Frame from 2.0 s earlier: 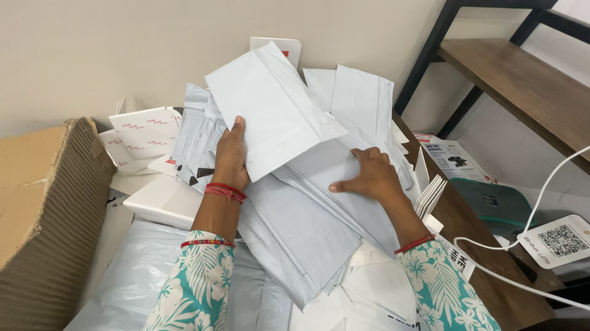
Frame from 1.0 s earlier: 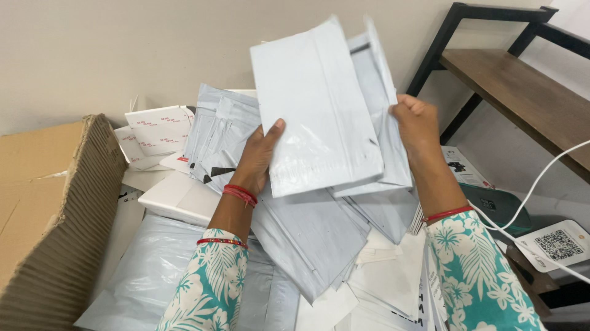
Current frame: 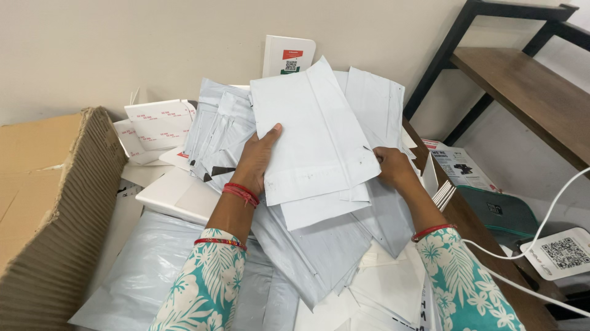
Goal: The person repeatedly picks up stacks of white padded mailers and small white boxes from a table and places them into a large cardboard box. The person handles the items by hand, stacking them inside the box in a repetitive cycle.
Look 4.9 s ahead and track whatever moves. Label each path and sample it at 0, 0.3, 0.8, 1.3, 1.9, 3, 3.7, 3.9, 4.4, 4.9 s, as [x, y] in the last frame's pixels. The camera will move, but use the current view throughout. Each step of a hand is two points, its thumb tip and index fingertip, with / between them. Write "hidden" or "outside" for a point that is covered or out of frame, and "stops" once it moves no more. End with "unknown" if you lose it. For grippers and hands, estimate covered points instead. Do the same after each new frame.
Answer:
stack of pale grey mailers: [313, 138] [314, 130] [316, 121] [280, 122] [310, 137] [364, 110] [316, 54] [182, 61] outside outside
left hand: [280, 127]/[279, 127] [281, 122]/[278, 123] [291, 122]/[287, 122] [245, 115]/[264, 109] [277, 121]/[274, 121] [306, 133]/[286, 115] [265, 108]/[245, 98] [150, 1]/outside outside outside
right hand: [372, 162]/[371, 155] [374, 131]/[373, 137] [358, 98]/[352, 97] [352, 171]/[377, 136] [373, 141]/[382, 149] [315, 143]/[327, 125] [302, 147]/[311, 133] [254, 128]/[261, 105] outside outside

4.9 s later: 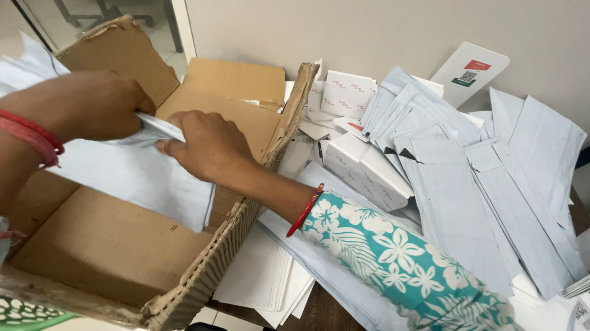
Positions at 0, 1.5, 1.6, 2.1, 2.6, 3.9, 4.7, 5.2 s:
stack of pale grey mailers: [120, 156] [147, 188] [147, 188] hidden hidden hidden hidden hidden
stack of pale grey mailers: hidden hidden hidden [498, 220] [515, 209] [577, 118] [517, 165] [503, 169]
left hand: [129, 120]/[134, 123] [375, 115]/[375, 113] [436, 141]/[439, 137] [515, 195]/[512, 186] [521, 191]/[520, 176] [503, 144]/[488, 150] [476, 145]/[470, 138] [465, 143]/[460, 141]
right hand: [162, 149]/[175, 141] [450, 106]/[442, 101] [503, 132]/[492, 127] [519, 189]/[542, 177] [555, 181]/[556, 181] outside outside/[580, 152] [528, 183]/[560, 175]

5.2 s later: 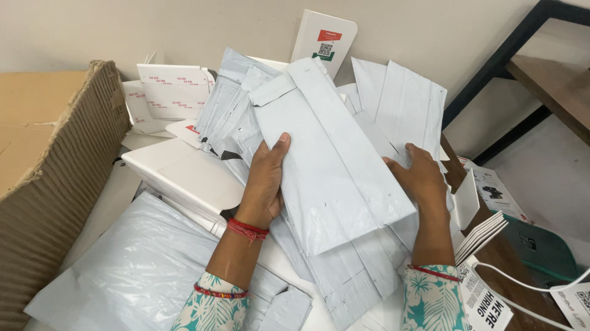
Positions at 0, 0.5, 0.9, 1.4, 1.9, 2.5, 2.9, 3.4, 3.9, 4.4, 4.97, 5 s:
left hand: [288, 134]/[294, 129] [306, 142]/[307, 134] [307, 143]/[306, 134] [282, 134]/[290, 127] [285, 136]/[294, 128] [287, 136]/[294, 129] [288, 137]/[294, 130] [286, 138]/[295, 128] [290, 139]/[293, 129] [313, 147]/[313, 143] [323, 148]/[310, 124] [323, 147]/[312, 123]
right hand: [383, 158]/[409, 143] [456, 135]/[449, 140] [425, 142]/[426, 141] [365, 169]/[375, 142] [385, 162]/[389, 146] [388, 167]/[406, 160] [384, 160]/[393, 152] [390, 162]/[393, 171] [484, 141]/[476, 142] [515, 132]/[512, 128] [362, 132]/[370, 118] [364, 130]/[370, 118]

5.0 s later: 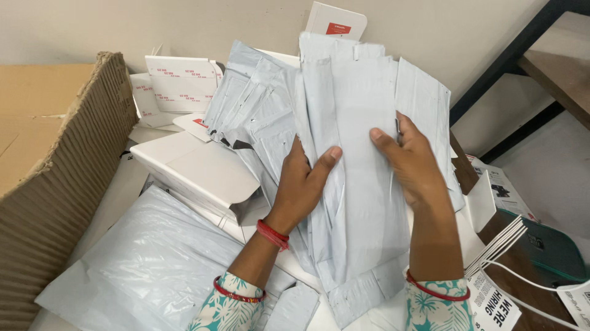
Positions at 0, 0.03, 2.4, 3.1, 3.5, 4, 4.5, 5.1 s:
stack of pale grey mailers: [355, 165] [355, 156] hidden outside outside outside stops
bunch of wide crinkled grey mailers: [161, 262] [161, 262] [161, 262] [161, 262] [161, 262] [161, 262] [161, 262] [101, 305]
left hand: [340, 146]/[325, 120] [340, 145]/[327, 120] outside outside outside outside [233, 188]/[226, 192] [124, 188]/[128, 168]
right hand: [378, 130]/[385, 115] [381, 128]/[385, 116] outside outside outside outside [197, 294]/[212, 275] [205, 263]/[216, 257]

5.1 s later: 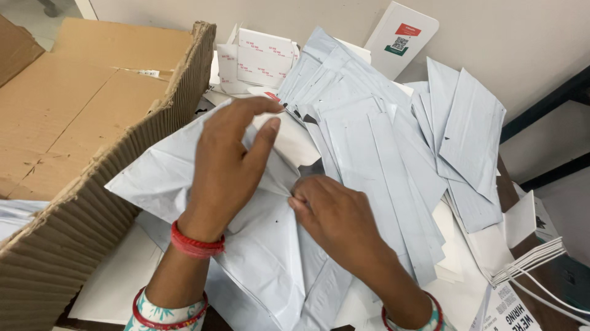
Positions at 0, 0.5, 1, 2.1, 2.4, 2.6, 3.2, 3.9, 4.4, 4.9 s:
bunch of wide crinkled grey mailers: [235, 207] [329, 115] [283, 98] [325, 93] [376, 123] [365, 127] [336, 109] [405, 121] [334, 107] [334, 107]
left hand: [279, 119]/[281, 106] [324, 109]/[295, 61] [256, 79]/[222, 44] [317, 108]/[296, 54] [342, 109]/[336, 82] [353, 122]/[354, 104] [322, 102]/[316, 81] [355, 121]/[353, 104] [295, 88]/[297, 78] [297, 91]/[300, 82]
right hand: [296, 202]/[304, 199] [356, 116]/[365, 120] [262, 232]/[276, 192] [563, 126]/[546, 108] [427, 99]/[417, 104] [410, 101]/[399, 110] [399, 150]/[406, 150] [488, 100]/[463, 98] [404, 152]/[405, 152] [417, 135]/[418, 140]

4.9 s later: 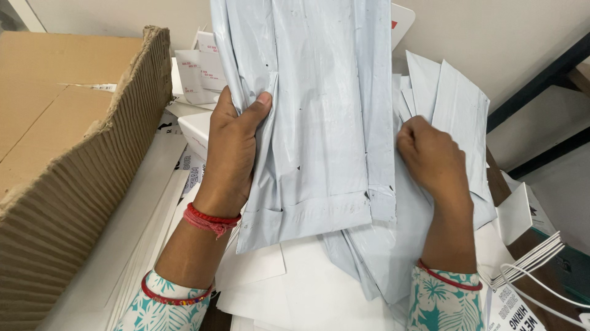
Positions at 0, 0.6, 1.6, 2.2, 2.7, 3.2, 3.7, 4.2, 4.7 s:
bunch of wide crinkled grey mailers: [309, 115] [321, 117] [459, 80] [440, 60] outside outside outside outside outside
left hand: [266, 98]/[270, 87] [273, 96]/[278, 83] [386, 173]/[345, 84] [357, 162]/[335, 136] unknown
right hand: [406, 135]/[408, 140] [557, 126]/[553, 130] [506, 114]/[517, 87] [432, 125]/[432, 106] outside outside outside outside outside

